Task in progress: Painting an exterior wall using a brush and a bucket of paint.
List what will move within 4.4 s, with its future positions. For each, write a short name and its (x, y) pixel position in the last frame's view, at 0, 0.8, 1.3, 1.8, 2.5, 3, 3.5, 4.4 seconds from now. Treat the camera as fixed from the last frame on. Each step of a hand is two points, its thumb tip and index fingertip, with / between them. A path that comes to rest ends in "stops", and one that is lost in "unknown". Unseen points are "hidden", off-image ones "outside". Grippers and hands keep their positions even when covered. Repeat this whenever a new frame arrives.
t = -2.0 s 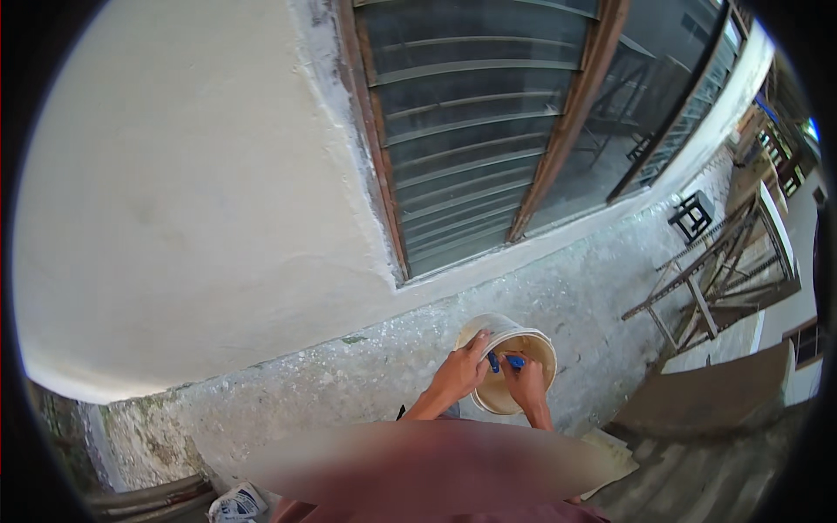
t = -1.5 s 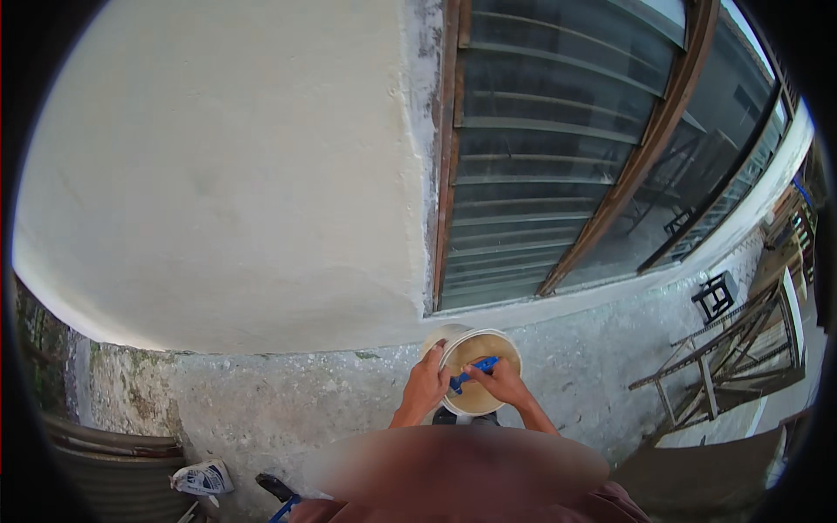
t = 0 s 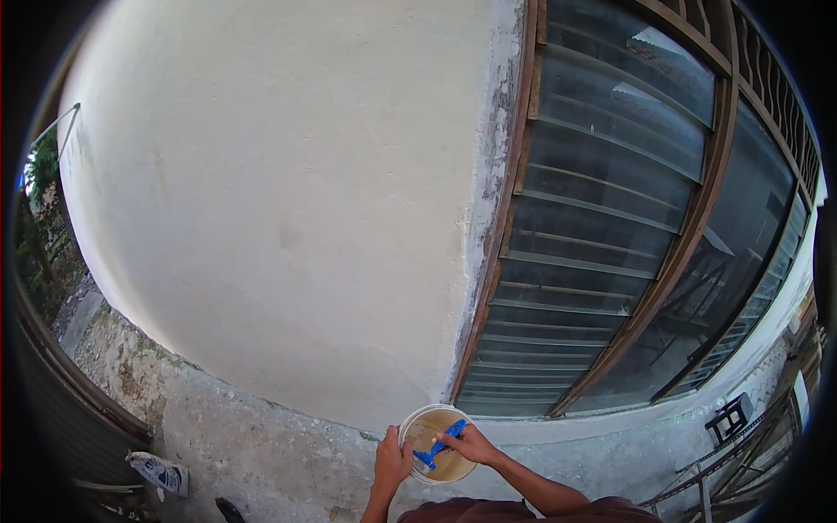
white plastic paint bucket: (437, 443) (436, 449) (426, 453) (419, 456) (413, 467) (407, 453) (410, 469) (346, 421)
blue-handled paintbrush: (434, 450) (436, 456) (429, 463) (422, 466) (416, 477) (424, 452) (429, 475) (454, 381)
left hand: (407, 442)/(401, 430) (401, 451)/(397, 435) (393, 457)/(387, 439) (385, 460)/(380, 442) (380, 472)/(374, 453) (373, 465)/(368, 448) (380, 478)/(376, 471) (316, 408)/(315, 403)
right hand: (438, 437)/(435, 433) (441, 440)/(436, 444) (436, 442)/(432, 450) (428, 446)/(423, 455) (418, 462)/(417, 471) (437, 436)/(428, 444) (431, 462)/(427, 471) (467, 395)/(463, 394)

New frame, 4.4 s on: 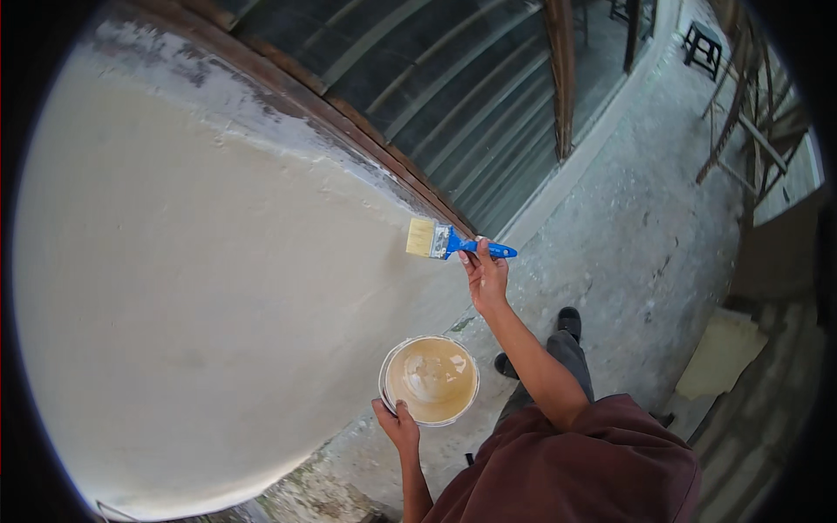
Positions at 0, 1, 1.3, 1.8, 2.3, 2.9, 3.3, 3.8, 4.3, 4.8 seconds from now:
white plastic paint bucket: (429, 380) (429, 389) (430, 383) (412, 376) (398, 387) (390, 382) stops
blue-handled paintbrush: (458, 243) (445, 265) (458, 267) (468, 274) (451, 276) (443, 280) (439, 281) (433, 288) (448, 286) (428, 277)
left hand: (400, 404)/(393, 402) (400, 404)/(393, 399) (399, 396)/(392, 391) (379, 382)/(374, 376) (366, 388)/(360, 383) (360, 381)/(355, 376) (364, 374)/(359, 368) stops
right hand: (484, 241)/(479, 243) (460, 264)/(460, 263) (474, 266)/(475, 265) (478, 276)/(479, 276) (468, 279)/(467, 277) (450, 281)/(452, 279) (452, 284)/(453, 280) (442, 289)/(444, 286) (457, 292)/(458, 287) (440, 280)/(441, 274)

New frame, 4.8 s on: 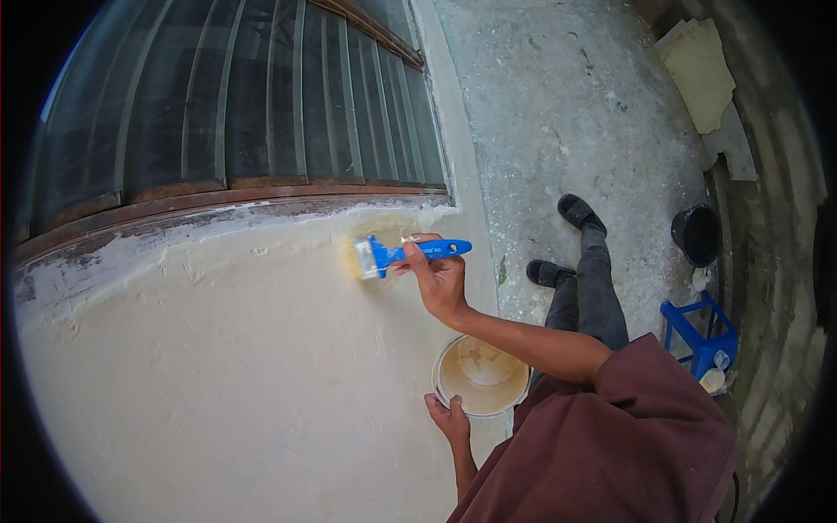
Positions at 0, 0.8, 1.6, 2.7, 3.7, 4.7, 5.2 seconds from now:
blue-handled paintbrush: (399, 255) (422, 239) (453, 242) (416, 266) (443, 249) (445, 260) (438, 251)
right hand: (411, 246)/(408, 241) (430, 235)/(429, 233) (453, 235)/(453, 236) (419, 266)/(420, 262) (444, 247)/(445, 244) (450, 258)/(449, 256) (445, 248)/(441, 246)

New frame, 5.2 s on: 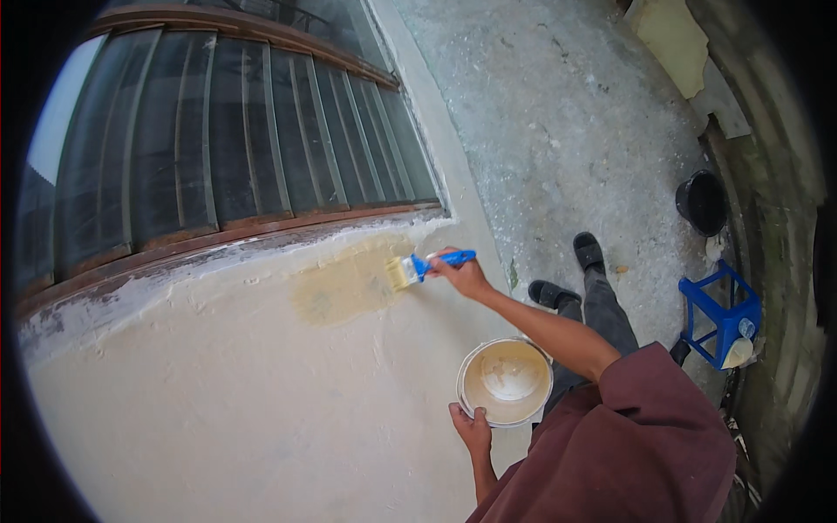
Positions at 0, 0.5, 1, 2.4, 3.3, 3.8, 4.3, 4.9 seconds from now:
white plastic paint bucket: (505, 382) (501, 366) (494, 360) (499, 376) (506, 380) (512, 381) (512, 383) (521, 406)
blue-handled paintbrush: (428, 265) (427, 255) (436, 247) (419, 291) (412, 306) (410, 293) (515, 352) (526, 380)
left hand: (480, 409)/(469, 407) (478, 396)/(467, 394) (470, 390)/(458, 387) (475, 403)/(463, 400) (489, 412)/(475, 412) (499, 414)/(484, 416) (498, 414)/(486, 417) (508, 429)/(488, 420)
right hand: (434, 261)/(430, 260) (432, 258)/(432, 256) (441, 244)/(441, 244) (424, 289)/(426, 287) (415, 306)/(416, 303) (414, 292)/(412, 290) (514, 339)/(516, 340) (526, 386)/(522, 376)

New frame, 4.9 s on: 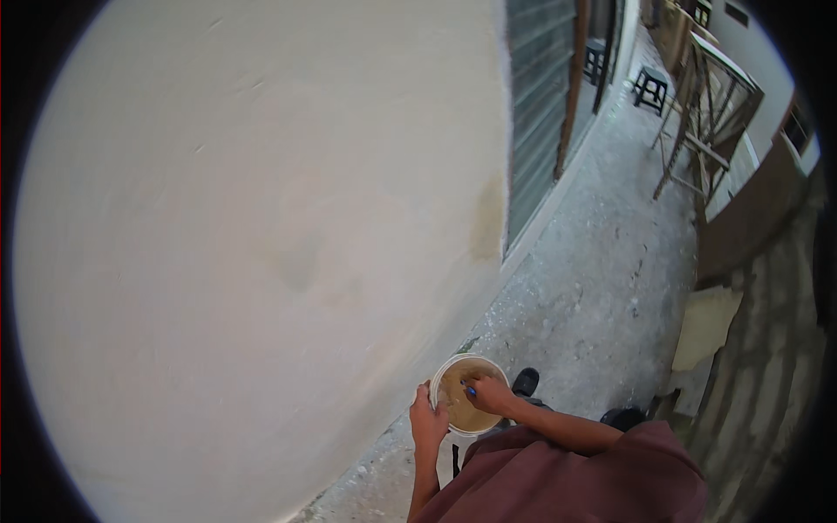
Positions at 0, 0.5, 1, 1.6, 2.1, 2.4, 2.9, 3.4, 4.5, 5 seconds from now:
white plastic paint bucket: (468, 394) (460, 399) (458, 411) (448, 422) (465, 444) (475, 474) (447, 512) outside (336, 520) (346, 507)
blue-handled paintbrush: (468, 388) (469, 394) (469, 395) (456, 427) (477, 447) (485, 479) (451, 517) outside outside (378, 483)
left hand: (440, 402)/(431, 384) (437, 406)/(425, 386) (440, 416)/(425, 399) (425, 439)/(406, 427) (449, 465)/(430, 462) (465, 498)/(449, 497) outside outside (313, 517)/(312, 503) (323, 509)/(320, 500)
right hand: (466, 392)/(467, 385) (463, 396)/(468, 392) (464, 398)/(472, 395) (454, 426)/(456, 422) (474, 445)/(477, 445) (481, 480)/(482, 476) outside/(456, 516) outside outside (387, 484)/(388, 482)

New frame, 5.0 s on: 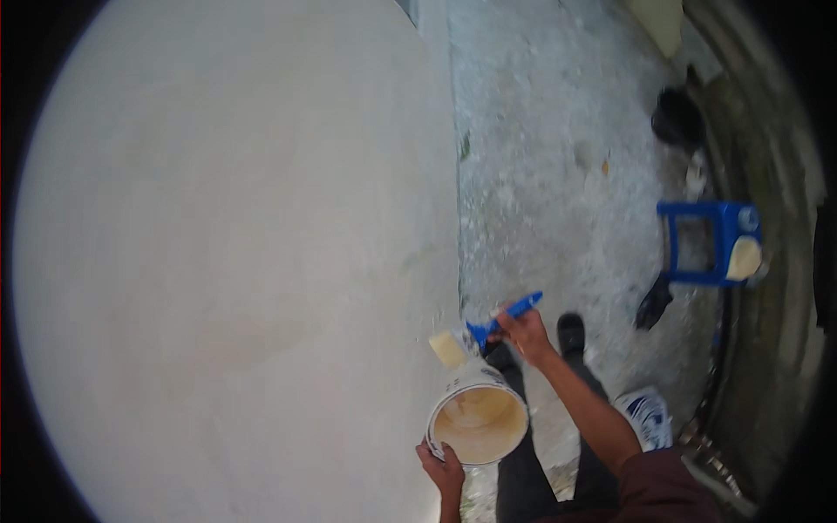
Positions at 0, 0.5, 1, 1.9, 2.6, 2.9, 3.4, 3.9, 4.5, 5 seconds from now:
white plastic paint bucket: (477, 416) (467, 438) (474, 430) (472, 431) (474, 427) (472, 428) (473, 423) (470, 426) (470, 421) (465, 431)
blue-handled paintbrush: (487, 328) (441, 326) (430, 326) (418, 332) (456, 309) (419, 342) (454, 297) (410, 331) (458, 305) (404, 366)
left hand: (448, 444)/(435, 432) (442, 458)/(431, 456) (449, 445)/(436, 442) (445, 446)/(433, 442) (446, 443)/(435, 442) (443, 442)/(434, 440) (444, 439)/(434, 435) (442, 439)/(433, 435) stops
right hand: (501, 317)/(499, 316) (446, 324)/(450, 320) (433, 324)/(441, 323) (418, 337)/(424, 334) (454, 311)/(459, 311) (420, 349)/(425, 344) (453, 297)/(455, 297) (407, 341)/(408, 328) (454, 309)/(454, 307) (409, 373)/(408, 364)

